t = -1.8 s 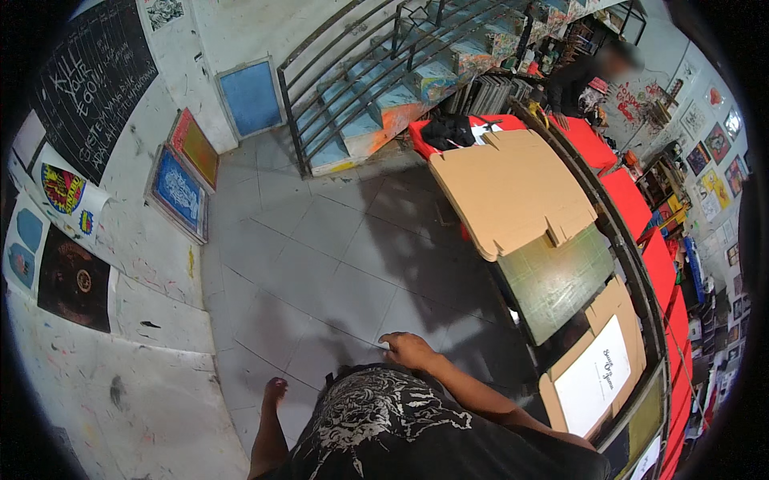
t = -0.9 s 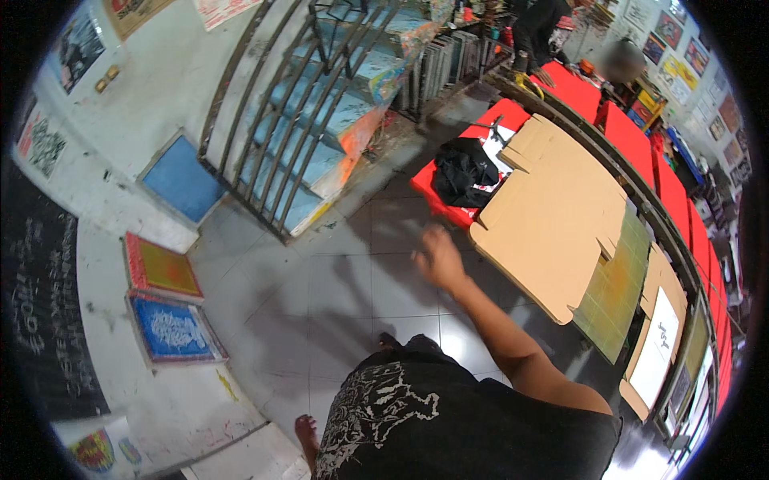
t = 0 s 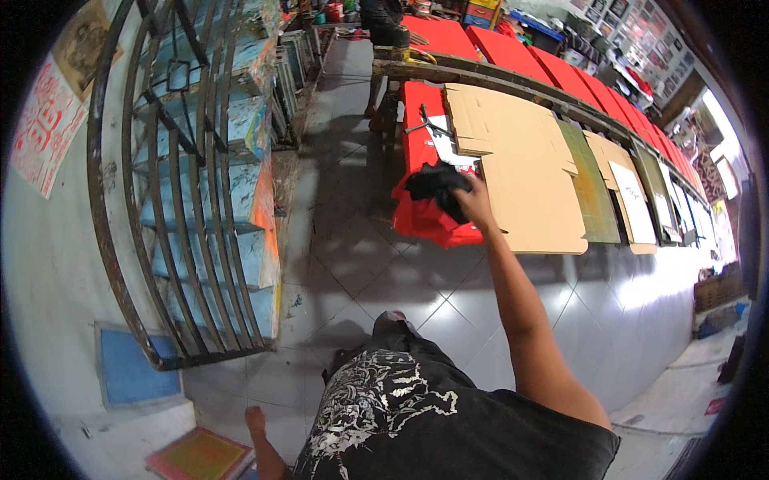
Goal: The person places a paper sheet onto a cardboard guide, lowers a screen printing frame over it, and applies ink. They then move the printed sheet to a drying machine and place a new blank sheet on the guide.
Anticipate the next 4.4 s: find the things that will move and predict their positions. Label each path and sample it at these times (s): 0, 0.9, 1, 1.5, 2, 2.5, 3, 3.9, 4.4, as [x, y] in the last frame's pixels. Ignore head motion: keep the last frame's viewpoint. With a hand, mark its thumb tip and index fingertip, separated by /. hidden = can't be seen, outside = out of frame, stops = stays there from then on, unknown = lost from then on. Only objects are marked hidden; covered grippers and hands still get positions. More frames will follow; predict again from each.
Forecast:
crumpled black cloth: [441, 188] [461, 185] stops
left hand: [260, 404]/[259, 401] [314, 128]/[324, 138] [275, 87]/[297, 96] [237, 11]/[234, 27] [308, 187]/[337, 218] [511, 365]/[509, 364] [606, 394]/[604, 392] [563, 320]/[558, 320] [655, 313]/[654, 316]
right hand: [454, 191]/[458, 177] [438, 171]/[447, 161] [437, 169]/[446, 159] [431, 189]/[447, 177] [445, 344]/[461, 343] [464, 400]/[473, 399] [442, 464]/[438, 467] [617, 440]/[614, 443] [599, 421]/[594, 425]

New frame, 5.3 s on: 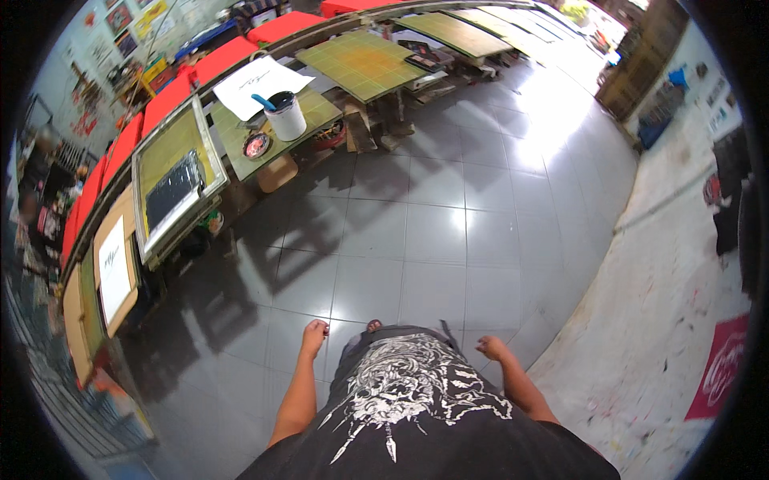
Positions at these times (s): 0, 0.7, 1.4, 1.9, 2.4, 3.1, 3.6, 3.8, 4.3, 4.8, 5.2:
white paper sheet with logo: [260, 85] [260, 85] [260, 88] [269, 38] [78, 108] [176, 453] [139, 460] [132, 458] [76, 391] [68, 343] [76, 334]
left hand: [323, 324]/[328, 329] [341, 411]/[343, 413] [389, 342]/[392, 343] [397, 368]/[400, 367] [313, 432]/[316, 429] outside outside/[198, 478] outside/[166, 475] [84, 425]/[79, 419] [69, 368]/[65, 361] [80, 352]/[79, 347]
right hand: [475, 349]/[478, 342] [368, 121]/[366, 110] [325, 96]/[324, 92] outside unknown

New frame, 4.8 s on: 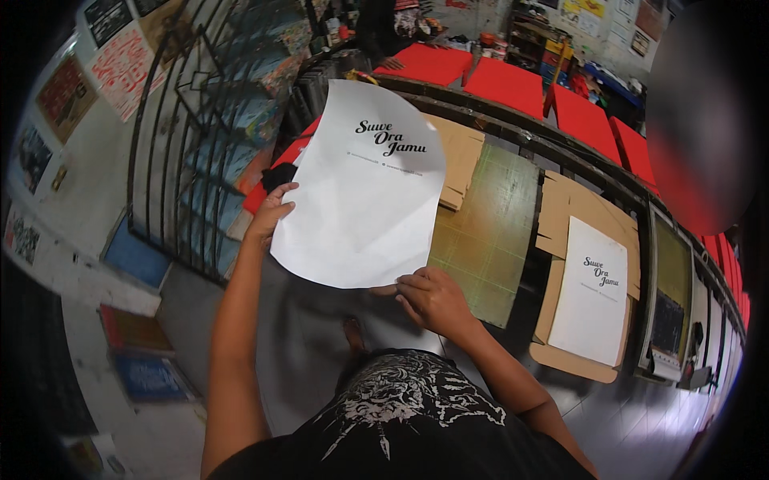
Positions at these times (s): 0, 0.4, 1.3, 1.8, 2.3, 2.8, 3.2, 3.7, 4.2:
white paper sheet with logo: [363, 192] [378, 193] [380, 200] [383, 197] [384, 194] [414, 212] [456, 223] [449, 218] [444, 217]
flat brown cardboard box blanks: [454, 168] [454, 168] [364, 180] [365, 183] [365, 184] [402, 204] [455, 216] [456, 212] [456, 210]
left hand: [294, 207]/[298, 185] [317, 188]/[320, 178] [304, 209]/[302, 210] [304, 200]/[307, 207] [303, 195]/[306, 195] [329, 215]/[331, 209] [380, 227]/[380, 221] [365, 224]/[367, 217] [356, 226]/[359, 218]
right hand: [403, 300]/[400, 289] [379, 270]/[380, 265] [399, 245]/[413, 256] [406, 237]/[408, 250] [409, 232]/[416, 244] [451, 260]/[455, 264] [504, 273]/[503, 275] [487, 273]/[491, 273] [483, 278]/[492, 276]

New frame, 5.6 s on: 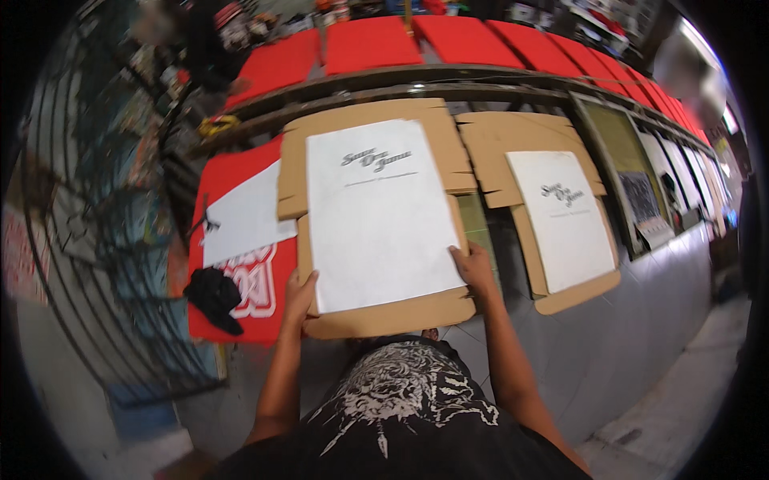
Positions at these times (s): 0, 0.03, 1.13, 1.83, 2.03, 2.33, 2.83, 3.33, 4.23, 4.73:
screen printing frame with yellow mesh: [625, 178] [625, 178] [625, 178] [625, 178] [625, 178] [625, 178] [625, 178] [625, 178] [627, 177] [641, 192]
left hand: [316, 271]/[314, 264] [317, 271]/[314, 265] [291, 264]/[281, 258] [426, 375]/[426, 365] [359, 405]/[352, 404] [382, 417]/[374, 420] [599, 320]/[595, 315] [629, 229]/[614, 222] [612, 214]/[602, 223] [619, 240]/[610, 243]
right hand: [452, 249]/[455, 246] [454, 249]/[455, 247] [476, 310]/[484, 289] [493, 438]/[497, 438] [499, 436]/[502, 432] [541, 403]/[542, 398] [633, 343]/[626, 341] [683, 269]/[675, 267] [665, 213]/[658, 217] [680, 239]/[671, 241]

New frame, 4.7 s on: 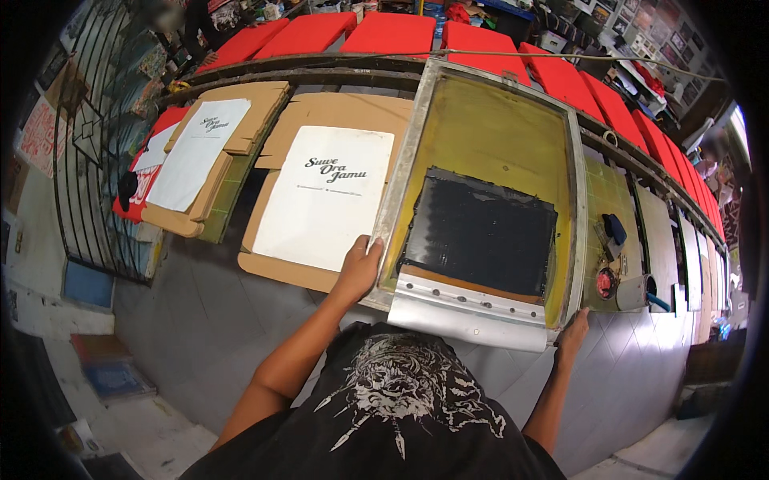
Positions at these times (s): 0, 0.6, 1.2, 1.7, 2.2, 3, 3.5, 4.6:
screen printing frame with yellow mesh: [487, 198] [349, 190] [336, 185] [338, 184] [340, 186] [346, 188] [348, 188] [334, 186]
aluminium-handled squeegee: [469, 314] [469, 314] [469, 314] [469, 314] [469, 314] [469, 314] [296, 271] [295, 254]
left hand: [376, 239]/[377, 243] [240, 230]/[252, 236] [234, 218]/[244, 221] [238, 216]/[247, 220] [242, 219]/[247, 221] [247, 223]/[253, 224] [240, 241]/[247, 238] [238, 245]/[236, 219]
right hand: [584, 309]/[572, 309] [454, 301]/[443, 312] [426, 267]/[418, 284] [426, 262]/[416, 281] [426, 264]/[417, 282] [426, 265]/[431, 268] [339, 305]/[339, 280] [339, 272]/[341, 250]

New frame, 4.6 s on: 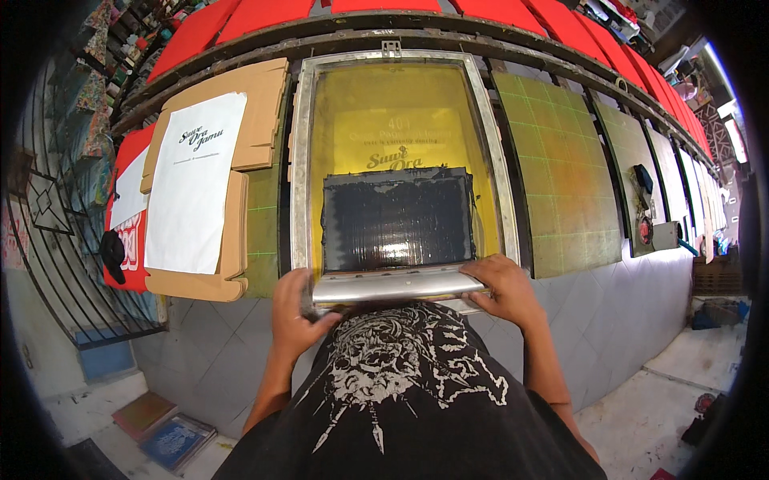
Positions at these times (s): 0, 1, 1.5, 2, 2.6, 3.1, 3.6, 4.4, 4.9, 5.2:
aluminium-handled squeegee: [399, 286] [402, 187] [409, 271] [410, 298] [408, 289] [411, 279] [411, 268] [409, 286] [404, 289] [403, 294]
left hand: [325, 301]/[310, 270] [336, 204]/[344, 186] [338, 291]/[345, 268] [340, 317]/[349, 296] [340, 305]/[347, 286] [339, 297]/[346, 279] [333, 289]/[340, 272] [338, 309]/[347, 289] [338, 311]/[348, 291] [342, 317]/[347, 295]
right hand: [470, 296]/[466, 271] [466, 201]/[462, 182] [474, 277]/[470, 260] [472, 300]/[472, 286] [475, 296]/[473, 274] [479, 289]/[479, 268] [484, 284]/[485, 264] [477, 300]/[477, 282] [470, 297]/[469, 282] [466, 308]/[466, 289]

